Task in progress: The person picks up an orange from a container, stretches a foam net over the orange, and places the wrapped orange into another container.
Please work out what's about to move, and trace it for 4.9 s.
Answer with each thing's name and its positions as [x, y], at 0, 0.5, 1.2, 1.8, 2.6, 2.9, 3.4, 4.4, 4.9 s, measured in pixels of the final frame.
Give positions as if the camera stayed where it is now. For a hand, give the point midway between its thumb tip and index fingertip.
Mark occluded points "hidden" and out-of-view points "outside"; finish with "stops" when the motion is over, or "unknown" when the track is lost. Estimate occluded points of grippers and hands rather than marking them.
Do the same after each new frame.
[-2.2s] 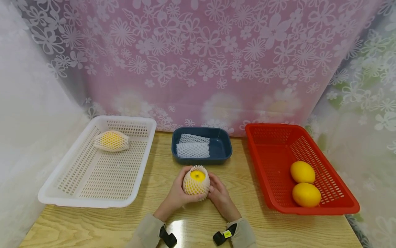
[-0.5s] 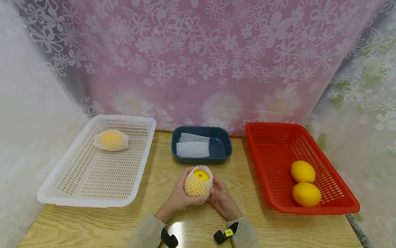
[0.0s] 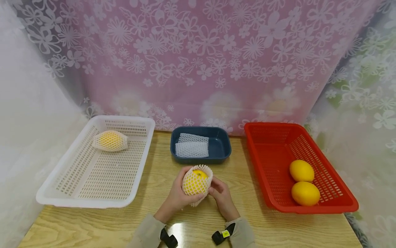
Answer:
orange wrapped in white foam net: [197, 183] [197, 181] [191, 194] [132, 147] [135, 140] [136, 144] [137, 147] [131, 149] [131, 149]
left hand: [204, 180] [206, 181] [198, 192] [141, 149] [143, 140] [144, 143] [147, 144] [162, 137] [201, 186]

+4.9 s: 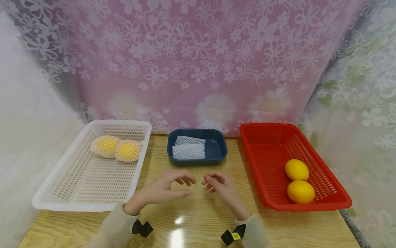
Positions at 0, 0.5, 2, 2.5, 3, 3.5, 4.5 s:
orange: [296, 170] [296, 170] [293, 169] [290, 169] [289, 162] [287, 147] [220, 187]
left hand: [197, 186] [213, 205] [212, 208] [212, 209] [211, 209] [211, 207] [209, 199]
right hand: [209, 177] [251, 159] [297, 161] [290, 163] [288, 160] [284, 147] [218, 187]

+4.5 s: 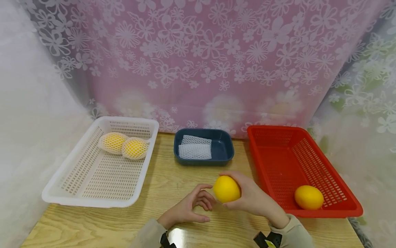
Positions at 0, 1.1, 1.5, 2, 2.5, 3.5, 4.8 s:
orange: [226, 189] [205, 205] [205, 200] [203, 195] [204, 196] [204, 200] [204, 199]
left hand: [215, 201] [216, 203] [213, 199] [211, 194] [211, 195] stops
right hand: [225, 189] [203, 206] [209, 201] [210, 195] [211, 195] [213, 199] [211, 146]

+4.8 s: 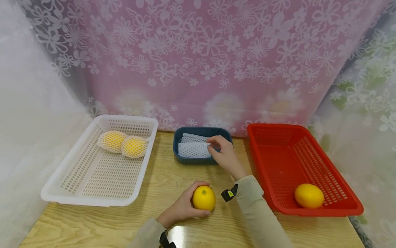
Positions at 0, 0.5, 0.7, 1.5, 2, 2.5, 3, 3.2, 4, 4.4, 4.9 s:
white foam net sleeve: [194, 150] [194, 150] [194, 150] [198, 148] [204, 135] [207, 128] [207, 144] [208, 155] [214, 197] [213, 201] [216, 202]
left hand: [214, 196] [214, 196] [214, 196] [214, 196] [214, 195] [206, 183] [198, 169] [198, 166] [210, 186] [208, 184] [203, 184]
right hand: [211, 144] [207, 143] [205, 147] [211, 151] [217, 141] [217, 136] [217, 149] [214, 157] [209, 177] [209, 181] [212, 182]

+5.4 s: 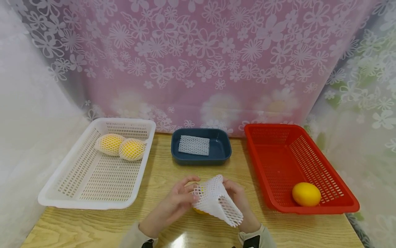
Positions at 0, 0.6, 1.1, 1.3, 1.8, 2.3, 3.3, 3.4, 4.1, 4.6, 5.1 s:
white foam net sleeve: [216, 200] [217, 204] [206, 205] [206, 204] [202, 194] [203, 195] [202, 200] stops
left hand: [203, 189] [208, 196] [194, 183] [196, 184] [195, 183] [196, 185] [196, 192] [197, 193] [195, 183] [210, 191] [212, 199]
right hand: [224, 185] [221, 186] [211, 190] [211, 188] [218, 177] [217, 180] [214, 187] [214, 188] [215, 189] [216, 190] [218, 191]

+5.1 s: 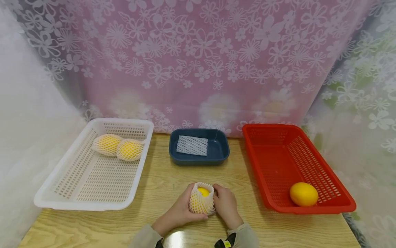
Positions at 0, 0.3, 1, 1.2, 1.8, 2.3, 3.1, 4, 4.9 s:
orange: [202, 199] [202, 200] [197, 198] [197, 197] [199, 195] [197, 192] [191, 189] stops
white foam net sleeve: [202, 200] [202, 201] [197, 200] [197, 199] [199, 198] [197, 194] [191, 191] stops
left hand: [210, 199] [209, 200] [206, 198] [203, 196] [205, 195] [203, 192] [196, 185] stops
right hand: [216, 191] [217, 191] [207, 186] [205, 185] [208, 184] [207, 185] stops

